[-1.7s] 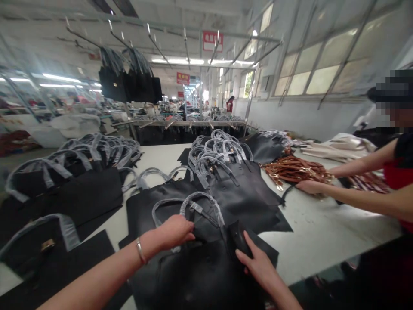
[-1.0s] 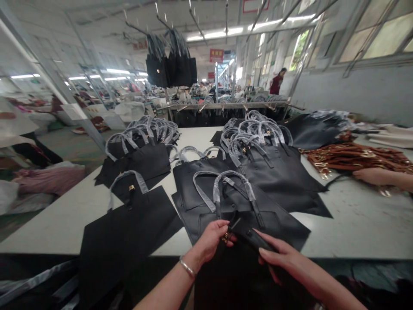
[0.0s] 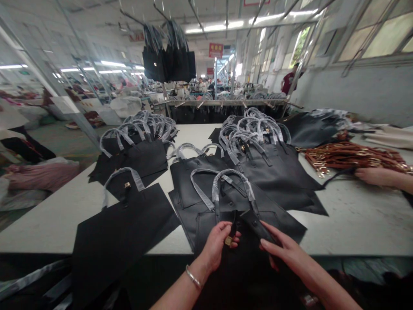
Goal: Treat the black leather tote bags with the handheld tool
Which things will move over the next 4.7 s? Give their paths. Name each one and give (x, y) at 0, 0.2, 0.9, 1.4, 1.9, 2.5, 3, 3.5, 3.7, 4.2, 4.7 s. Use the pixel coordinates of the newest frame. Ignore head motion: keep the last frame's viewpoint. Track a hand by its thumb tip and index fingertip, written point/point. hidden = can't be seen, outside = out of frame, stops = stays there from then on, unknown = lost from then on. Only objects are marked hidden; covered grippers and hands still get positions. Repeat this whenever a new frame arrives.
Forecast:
black handheld trimmer tool: (265, 237) (264, 237) (266, 250) (270, 234) (268, 233) (301, 260) (306, 257) (310, 255) (286, 255) (281, 248) (264, 230)
black leather tote bag: (234, 265) (234, 265) (238, 265) (239, 264) (236, 261) (236, 258) (182, 224) (235, 251) (233, 256) (232, 256) (229, 253)
left hand: (233, 226)/(232, 227) (236, 226)/(233, 227) (245, 238)/(235, 231) (243, 236)/(232, 228) (225, 228)/(221, 214) (213, 223)/(205, 219) (194, 177)/(204, 174) (242, 217)/(243, 214) (231, 236)/(234, 232) (230, 239)/(233, 231) (230, 241)/(233, 238)
right hand: (261, 236)/(261, 223) (260, 239)/(261, 223) (266, 251)/(262, 236) (267, 235)/(266, 223) (267, 234)/(267, 222) (302, 260)/(302, 249) unknown

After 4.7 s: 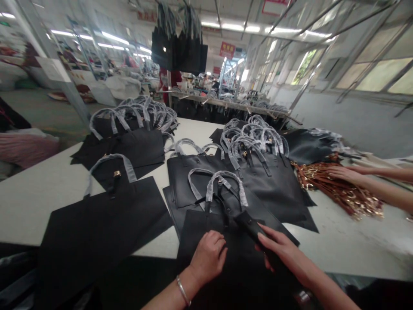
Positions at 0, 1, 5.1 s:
black handheld trimmer tool: (263, 242) (233, 243) hidden
black leather tote bag: (223, 263) (213, 264) (130, 200)
left hand: (224, 250)/(228, 246) (189, 234)/(194, 228) (241, 229)/(241, 209)
right hand: (255, 234)/(251, 225) (223, 235)/(219, 232) unknown

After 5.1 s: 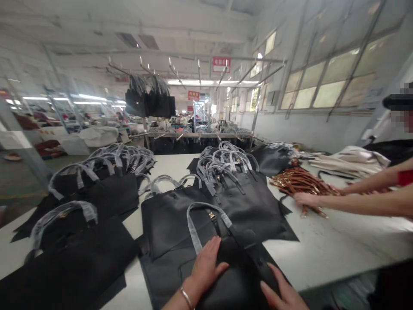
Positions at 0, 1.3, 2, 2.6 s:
black handheld trimmer tool: hidden (295, 269) (275, 252) (258, 281)
black leather tote bag: (223, 274) (234, 293) (235, 294) (232, 309)
left hand: (225, 265)/(222, 239) (234, 275)/(237, 265) (233, 275)/(237, 264) (205, 288)/(207, 277)

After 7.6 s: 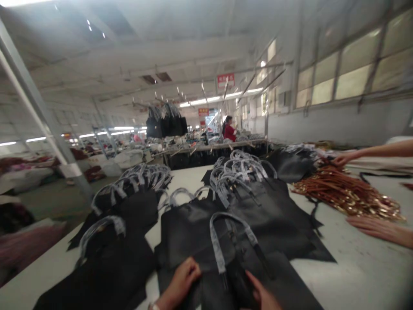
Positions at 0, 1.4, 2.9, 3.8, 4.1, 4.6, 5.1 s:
black handheld trimmer tool: hidden (220, 292) (263, 281) (284, 272) (279, 277) (301, 287) outside
black leather tote bag: (248, 288) outside outside (252, 309) (254, 309) outside outside
left hand: (204, 259)/(204, 259) (204, 289)/(208, 281) (217, 255)/(218, 247) (254, 250)/(262, 249) (254, 253)/(262, 252) (250, 273)/(259, 280) (253, 292)/(255, 304)

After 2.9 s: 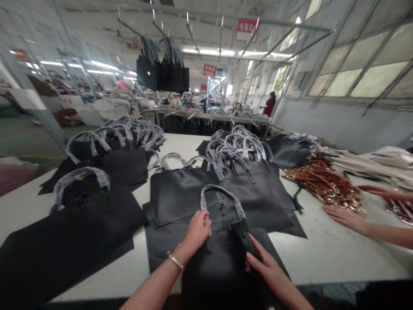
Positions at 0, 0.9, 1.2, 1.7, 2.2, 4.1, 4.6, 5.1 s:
black handheld trimmer tool: (249, 248) (273, 245) (267, 249) (288, 259) (275, 286) hidden hidden (311, 293)
black leather tote bag: (229, 267) (235, 268) (238, 269) (239, 276) (239, 296) hidden hidden (210, 209)
left hand: (207, 222)/(209, 215) (246, 223)/(252, 222) (246, 226)/(253, 226) (238, 241)/(246, 247) (238, 255)/(238, 263) unknown
right hand: (249, 249)/(249, 234) (269, 237)/(266, 225) (266, 241)/(263, 229) (286, 250)/(283, 236) (277, 290)/(273, 265) unknown

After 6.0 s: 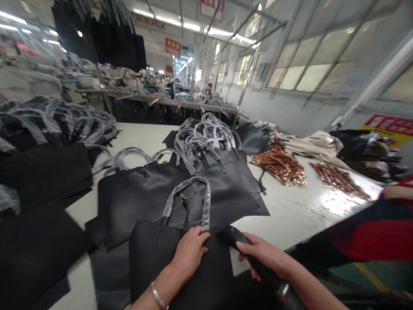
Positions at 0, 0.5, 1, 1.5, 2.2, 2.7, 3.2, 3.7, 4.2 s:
black handheld trimmer tool: (252, 255) (266, 258) (281, 262) (252, 243) (227, 231) (214, 240) (214, 222) (190, 229) (280, 237)
black leather tote bag: (181, 271) (198, 261) (213, 251) (212, 253) (207, 249) (203, 252) (200, 247) (206, 242) (199, 256)

